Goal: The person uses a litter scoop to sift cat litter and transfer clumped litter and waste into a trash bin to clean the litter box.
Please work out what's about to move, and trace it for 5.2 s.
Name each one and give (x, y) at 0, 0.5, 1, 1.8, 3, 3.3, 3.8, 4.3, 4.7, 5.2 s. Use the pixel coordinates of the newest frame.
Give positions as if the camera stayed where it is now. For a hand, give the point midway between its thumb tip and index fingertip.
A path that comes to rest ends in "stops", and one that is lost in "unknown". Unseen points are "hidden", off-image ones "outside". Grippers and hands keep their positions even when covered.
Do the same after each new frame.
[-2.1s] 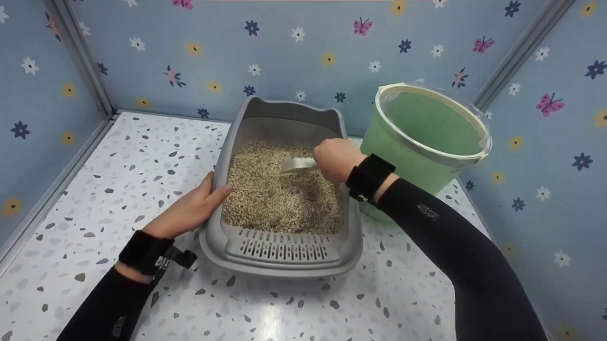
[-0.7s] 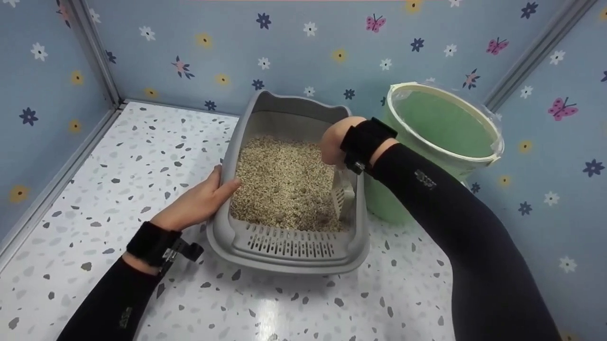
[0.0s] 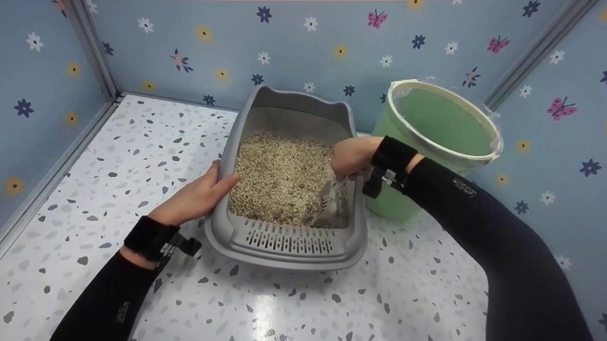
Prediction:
white slotted litter scoop: (327, 201) (311, 200) (283, 207) (266, 202) (261, 185) (262, 183) (276, 162) (293, 136) (306, 116) (311, 106)
right hand: (341, 171) (327, 190) (299, 210) (274, 200) (274, 186) (274, 182) (288, 167) (303, 146) (316, 128) (317, 124)

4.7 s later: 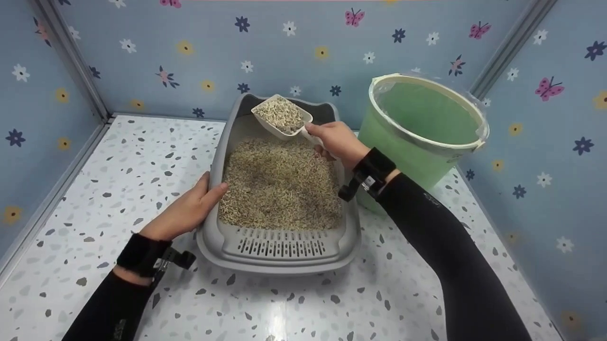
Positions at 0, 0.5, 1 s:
white slotted litter scoop: (289, 120) (294, 110) (302, 105)

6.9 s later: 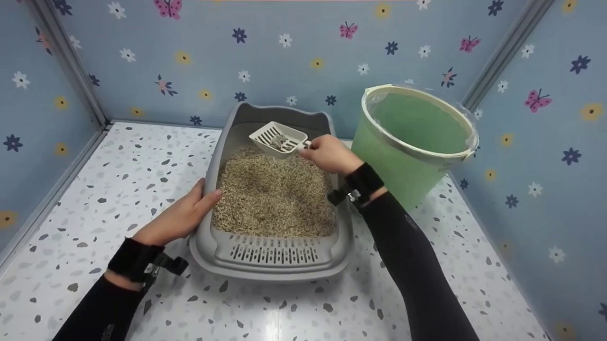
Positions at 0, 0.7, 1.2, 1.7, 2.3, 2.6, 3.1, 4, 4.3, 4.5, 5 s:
white slotted litter scoop: (286, 141) (293, 140) (318, 115) (369, 93) (417, 100) (419, 109) (414, 111) (308, 127) (289, 151) (280, 164) (275, 172)
right hand: (303, 156) (311, 153) (339, 133) (387, 118) (425, 121) (431, 122) (439, 123) (326, 141) (303, 161) (294, 171) (292, 186)

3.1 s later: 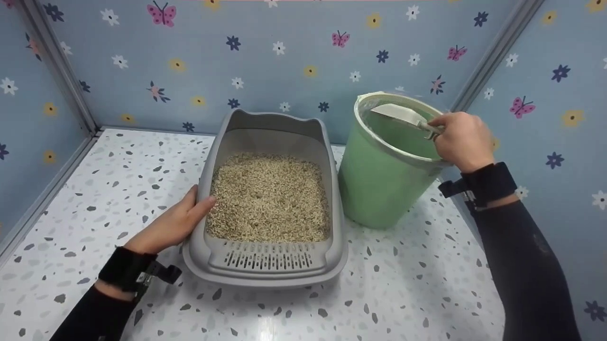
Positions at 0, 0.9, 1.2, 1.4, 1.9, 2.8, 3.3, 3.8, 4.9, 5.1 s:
gray plastic litter box: (267, 199) (267, 199) (267, 199) (267, 199) (267, 199) (267, 199) (268, 200) (258, 198) (243, 200) (244, 201)
white slotted litter scoop: (407, 118) (304, 134) (285, 157) (276, 170) (270, 178) (273, 189) stops
left hand: (198, 183) (198, 183) (197, 183) (199, 181) (197, 182) (198, 183) (200, 197) (191, 189) (157, 186) (150, 194)
right hand: (430, 129) (321, 148) (298, 167) (289, 177) (286, 192) (325, 167) (334, 192) (324, 206) (312, 205) (316, 195)

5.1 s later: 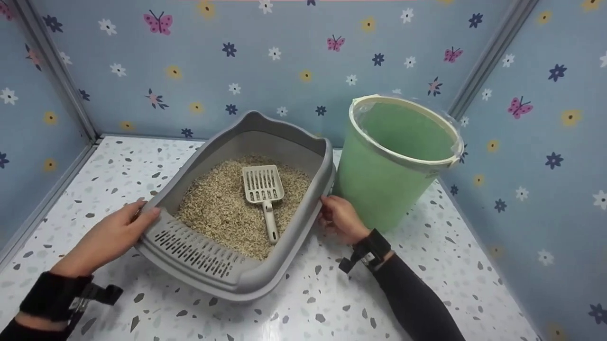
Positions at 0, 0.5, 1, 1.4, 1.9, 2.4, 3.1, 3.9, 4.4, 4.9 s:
gray plastic litter box: (241, 206) (237, 206) (233, 207) (234, 206) (232, 205) (235, 202) stops
left hand: (148, 200) (139, 191) (130, 215) (131, 199) (144, 221) (144, 208) (140, 209) (135, 200) (135, 205) (130, 192)
right hand: (313, 199) (308, 207) (319, 197) (318, 209) (328, 201) (332, 212) (331, 212) (329, 216) stops

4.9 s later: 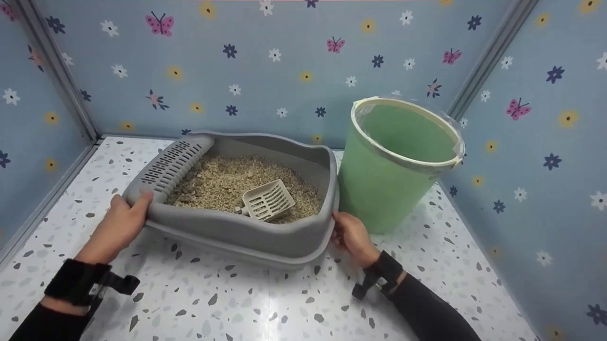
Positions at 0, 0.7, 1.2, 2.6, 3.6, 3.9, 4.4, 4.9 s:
gray plastic litter box: (235, 197) (240, 198) (241, 200) (243, 204) (251, 203) (251, 202) (254, 205) (256, 209)
left hand: (130, 192) (136, 178) (143, 172) (177, 182) (186, 181) (183, 182) (186, 185) (183, 190)

